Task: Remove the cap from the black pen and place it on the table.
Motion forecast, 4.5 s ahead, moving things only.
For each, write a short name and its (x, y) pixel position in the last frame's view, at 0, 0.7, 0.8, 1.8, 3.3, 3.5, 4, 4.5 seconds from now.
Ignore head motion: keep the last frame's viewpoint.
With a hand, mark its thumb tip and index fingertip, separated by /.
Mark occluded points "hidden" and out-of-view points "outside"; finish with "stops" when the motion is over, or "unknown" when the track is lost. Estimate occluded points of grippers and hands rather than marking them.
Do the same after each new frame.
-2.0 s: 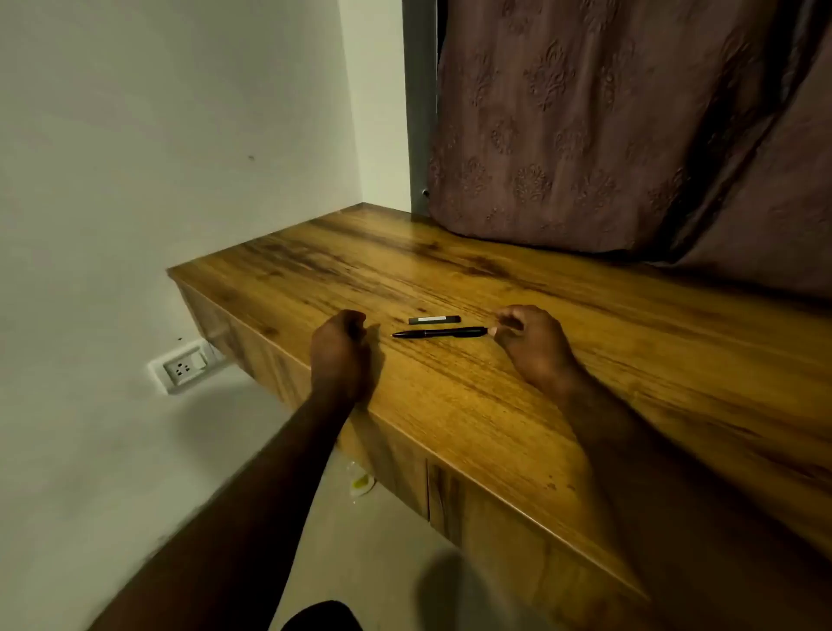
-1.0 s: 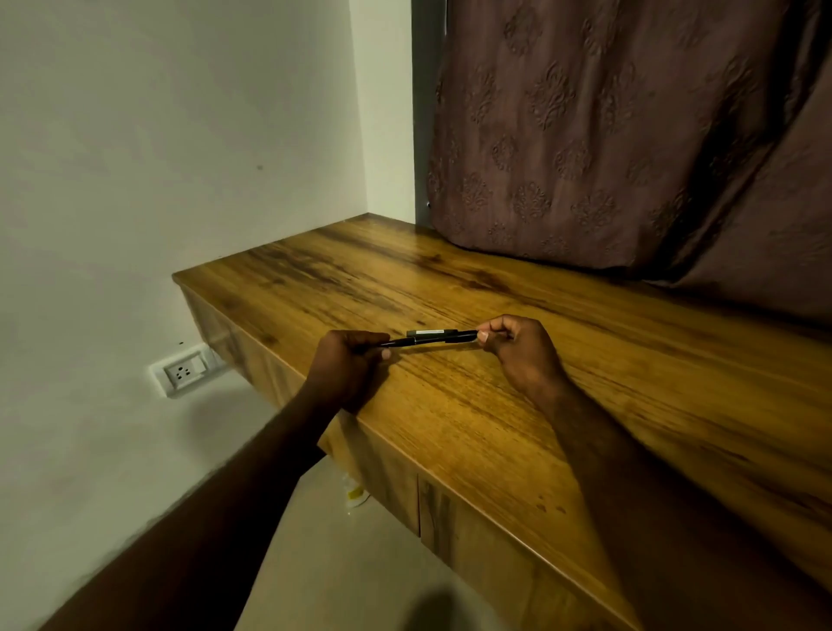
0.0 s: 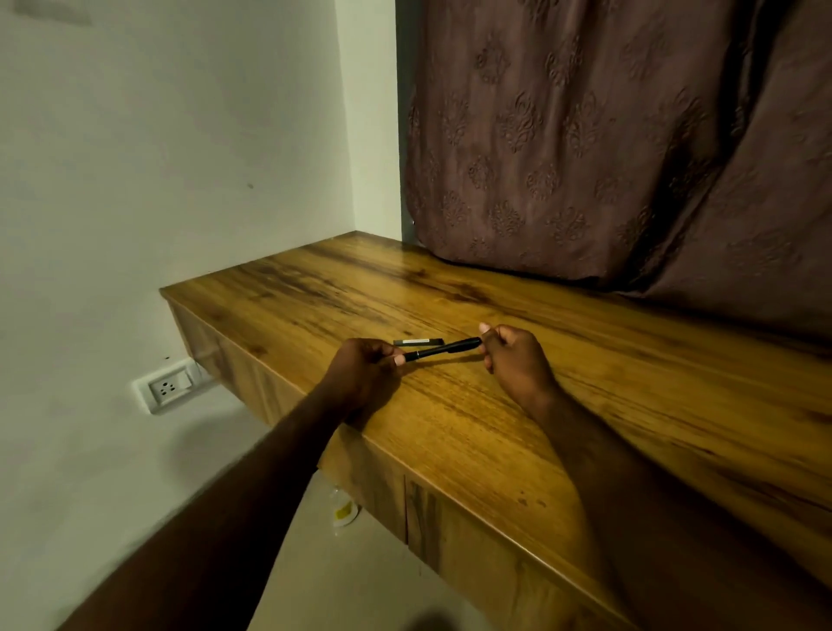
tiny pencil eraser plug: hidden hidden hidden (481, 349) (482, 343) (485, 343) (493, 342) (502, 341)
left hand: (404, 363)/(402, 365) (409, 365)/(407, 360) (409, 364)/(407, 359) (413, 357)/(413, 361) (410, 348)/(416, 350) (413, 351)/(418, 357) (419, 363)/(411, 364) (417, 366)/(408, 365)
right hand: (482, 323)/(480, 352) (478, 338)/(480, 356) (479, 342)/(477, 351) (497, 342)/(495, 338) (491, 344)/(485, 342) (488, 345)/(483, 343) (482, 347)/(477, 349) (501, 340)/(499, 348)

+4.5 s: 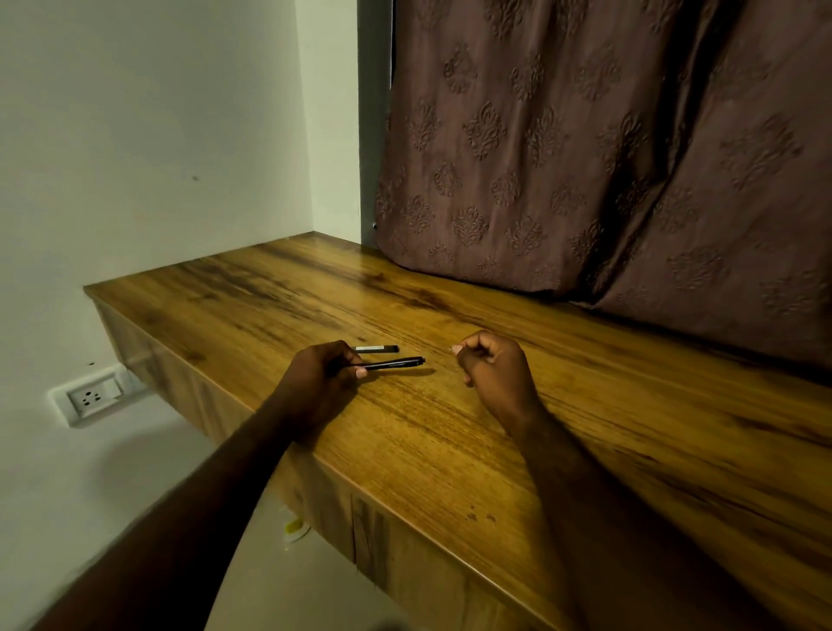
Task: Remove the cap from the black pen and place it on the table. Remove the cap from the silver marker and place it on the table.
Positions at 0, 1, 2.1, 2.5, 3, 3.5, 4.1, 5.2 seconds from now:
black pen-style mechanical pencil: (382, 364) (390, 381) (389, 379) (387, 377) (398, 381) (409, 378) stops
slim silver-labelled lead case: (372, 349) (372, 349) (372, 349) (372, 349) (372, 349) (372, 349) (374, 348) (452, 406)
tiny pencil eraser plug: (456, 349) (471, 373) stops
square black lead case cap: (393, 349) (393, 349) (393, 349) (393, 349) (393, 349) (393, 349) (395, 348) (477, 401)
left hand: (369, 374)/(359, 374) (382, 387)/(374, 377) (375, 389)/(371, 375) (369, 380)/(364, 373) (380, 385)/(384, 378) (371, 387)/(366, 382) (368, 353)/(363, 356) (450, 413)/(435, 407)
right hand: (455, 348)/(453, 356) (466, 373)/(464, 372) (476, 370)/(472, 373) (499, 349)/(491, 347) (439, 361)/(438, 349) (432, 377)/(429, 362) (494, 331)/(490, 357) (482, 384)/(480, 397)

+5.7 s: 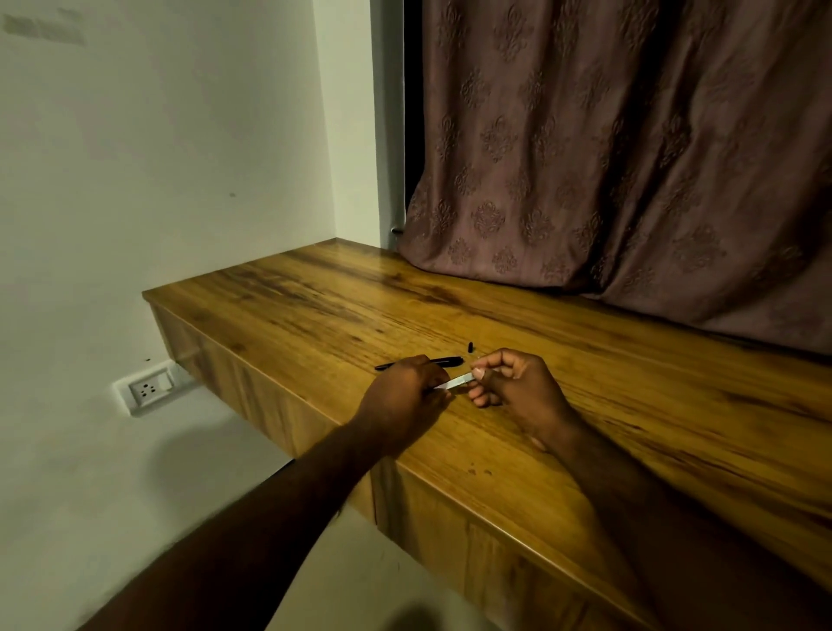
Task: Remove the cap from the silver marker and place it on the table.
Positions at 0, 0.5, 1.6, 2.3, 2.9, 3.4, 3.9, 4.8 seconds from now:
slim silver-labelled lead case: (458, 381) (439, 375) (452, 378) (470, 364) (462, 370) stops
square black lead case cap: (490, 373) (502, 370) hidden hidden hidden hidden (481, 391) (481, 391)
left hand: (450, 391)/(451, 383) (439, 379)/(433, 379) (458, 381)/(451, 372) (447, 367)/(455, 361) (453, 374)/(463, 356) (452, 376)/(461, 359) stops
right hand: (476, 373)/(471, 370) (495, 362)/(490, 360) (476, 369)/(472, 377) (488, 373)/(481, 372) (491, 366)/(477, 371) (487, 370)/(478, 373) stops

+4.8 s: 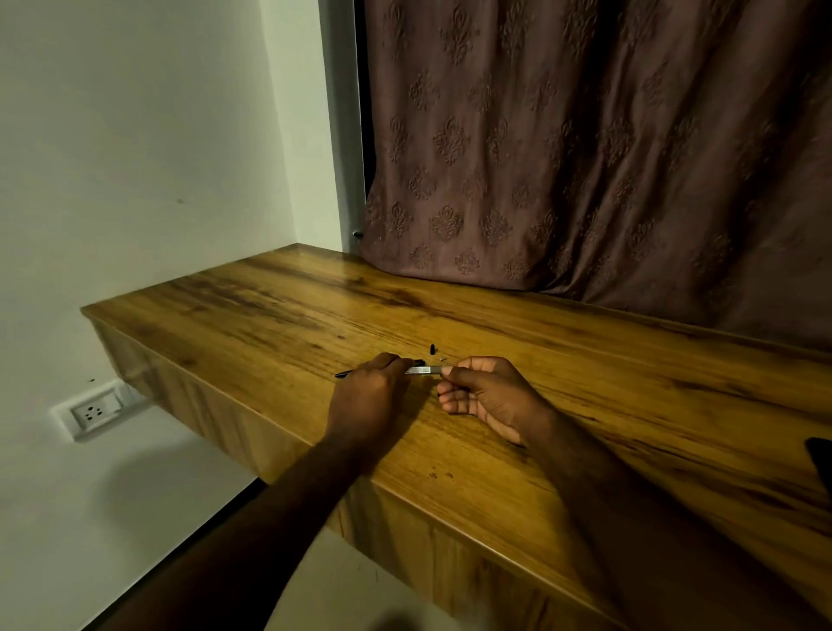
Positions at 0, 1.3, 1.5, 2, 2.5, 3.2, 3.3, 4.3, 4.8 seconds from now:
slim silver-labelled lead case: (420, 371) (422, 372) (426, 371) (428, 372) (428, 375) (418, 367) (418, 366) (394, 352) (392, 356)
left hand: (411, 374)/(415, 363) (408, 380)/(416, 365) (403, 393)/(417, 367) (395, 401)/(417, 370) (409, 383)/(422, 360) (424, 372)/(418, 365) (422, 371)/(417, 364) (397, 364)/(388, 356) (395, 365)/(386, 358)
right hand: (443, 372)/(436, 376) (448, 368)/(439, 373) (446, 368)/(438, 373) (444, 371)/(438, 376) (445, 363)/(436, 376) (452, 360)/(444, 363) (452, 364)/(446, 366) (493, 349)/(489, 354) (481, 370)/(483, 383)

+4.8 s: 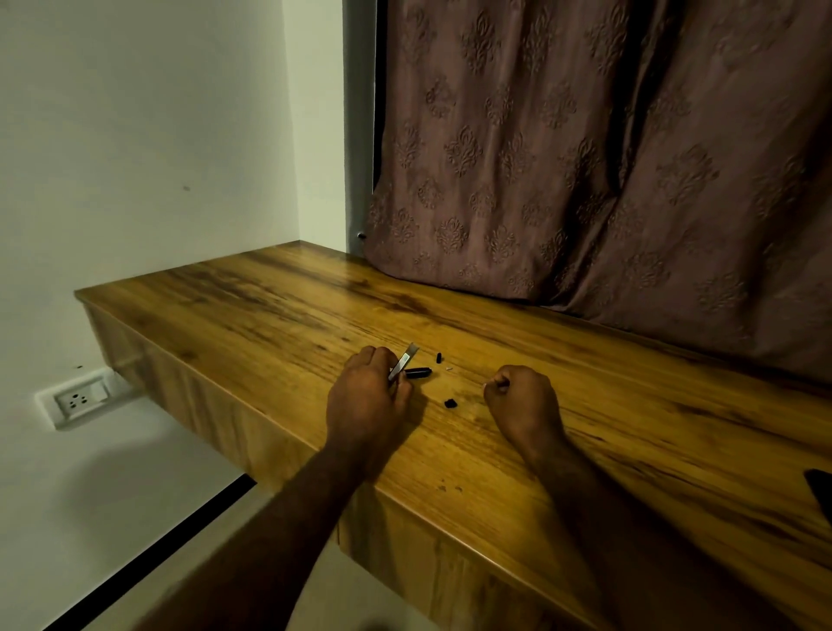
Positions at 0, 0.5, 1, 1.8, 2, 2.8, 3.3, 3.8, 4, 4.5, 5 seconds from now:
slim silver-labelled lead case: (403, 363) (399, 360) (404, 361) (405, 362) (405, 364) (414, 371) (433, 383) (432, 385) (433, 383) stops
square black lead case cap: (451, 403) (451, 403) (451, 403) (451, 403) (451, 403) (451, 401) (454, 367) (451, 369) (451, 369) (448, 380) (444, 378)
left hand: (406, 373)/(397, 365) (403, 371)/(395, 366) (405, 371)/(398, 365) (406, 374)/(398, 366) (407, 373)/(398, 367) (409, 380)/(408, 368) (431, 394)/(433, 377) (433, 396)/(433, 382) (434, 395)/(435, 381) (418, 384)/(426, 372) (435, 386)/(432, 373)
right hand: (489, 383)/(490, 396) (463, 366)/(465, 380) (459, 368)/(462, 384) (456, 368)/(458, 381) (462, 363)/(462, 379) (446, 397)/(445, 402) (458, 368)/(451, 367) (456, 368)/(447, 368) (455, 368)/(447, 369) (452, 377)/(444, 382) (447, 385)/(437, 371)

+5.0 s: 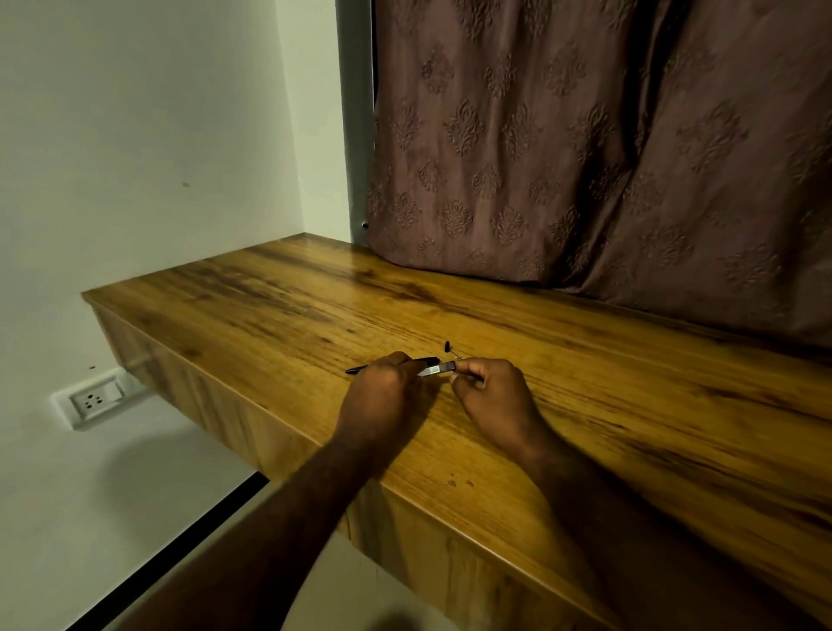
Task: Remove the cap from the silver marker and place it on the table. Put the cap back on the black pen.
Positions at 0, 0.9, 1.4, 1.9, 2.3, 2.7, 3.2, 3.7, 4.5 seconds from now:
black pen-style mechanical pencil: (393, 366) (393, 366) (393, 366) (393, 366) (396, 364) (395, 366) (415, 327) (413, 330) (422, 354)
slim silver-labelled lead case: (433, 370) (358, 334) stops
square black lead case cap: (451, 367) (374, 332) stops
left hand: (442, 375)/(439, 362) (348, 337)/(345, 349) (329, 313)/(335, 321) (400, 372)/(382, 351) (413, 374)/(406, 360) (403, 365)/(400, 362) (434, 335)/(444, 342) (444, 339)/(445, 345) (434, 357)/(429, 362)
right hand: (455, 374)/(445, 360) (446, 367)/(441, 377) (446, 361)/(446, 379) (477, 350)/(482, 355) (458, 350)/(471, 348) (481, 342)/(484, 352) (457, 345)/(453, 357) (443, 358)/(439, 366) (471, 340)/(468, 334)

